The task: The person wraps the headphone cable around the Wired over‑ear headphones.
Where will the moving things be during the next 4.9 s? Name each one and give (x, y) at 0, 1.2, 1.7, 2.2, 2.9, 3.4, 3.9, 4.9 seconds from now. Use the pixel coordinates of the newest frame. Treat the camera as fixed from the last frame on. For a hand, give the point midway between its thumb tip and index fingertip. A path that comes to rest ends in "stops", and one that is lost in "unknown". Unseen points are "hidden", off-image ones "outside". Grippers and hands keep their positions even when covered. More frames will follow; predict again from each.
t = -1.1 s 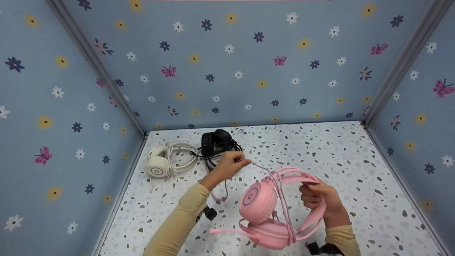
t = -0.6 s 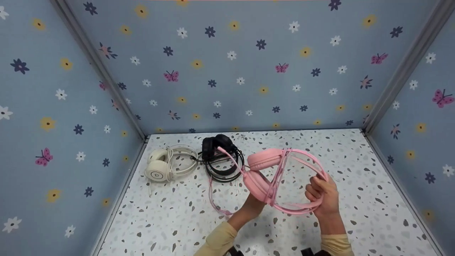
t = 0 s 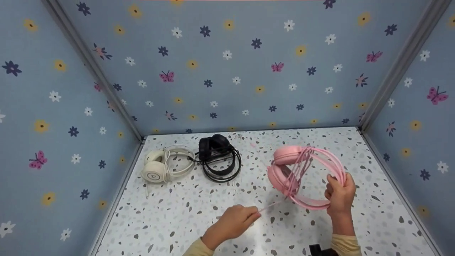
pink wired over-ear headphones: (302, 176) (274, 219) (274, 216) (272, 194) (275, 186) (271, 178) (260, 158) (266, 157)
left hand: (251, 213) (244, 176) (249, 171) (249, 183) (255, 190) (254, 178) (245, 154) (252, 154)
right hand: (325, 172) (290, 190) (296, 186) (303, 184) (302, 193) (284, 195) (282, 200) (275, 210)

